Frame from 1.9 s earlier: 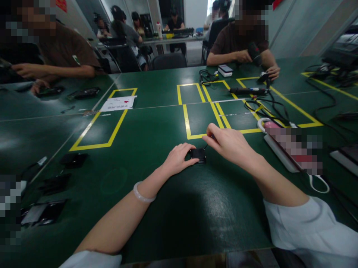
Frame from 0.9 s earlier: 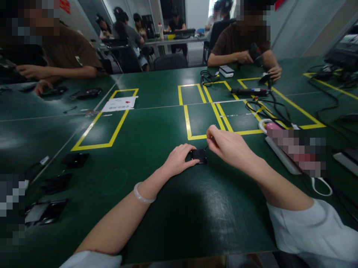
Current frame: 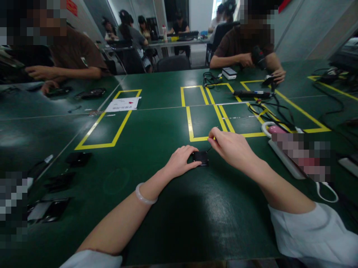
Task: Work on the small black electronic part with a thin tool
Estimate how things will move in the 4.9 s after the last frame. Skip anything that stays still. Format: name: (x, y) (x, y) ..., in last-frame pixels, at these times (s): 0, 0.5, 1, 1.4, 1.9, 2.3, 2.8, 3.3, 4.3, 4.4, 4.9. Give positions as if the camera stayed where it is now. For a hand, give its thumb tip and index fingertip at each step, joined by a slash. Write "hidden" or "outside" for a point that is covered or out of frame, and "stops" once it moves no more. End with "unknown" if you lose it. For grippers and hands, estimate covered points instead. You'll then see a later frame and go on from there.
thin screwdriver with yellow and black handle: (213, 142) (212, 142) (212, 141) (213, 140) (213, 141) (214, 140) (197, 141) (196, 141) (195, 142) (195, 142) (192, 142)
right hand: (210, 139)/(212, 139) (210, 141)/(211, 141) (210, 141)/(210, 140) (210, 140)/(211, 140) (208, 140)/(211, 140) (210, 137)/(214, 139) (193, 139)/(196, 140) (192, 140)/(195, 141) (190, 140)/(193, 141) stops

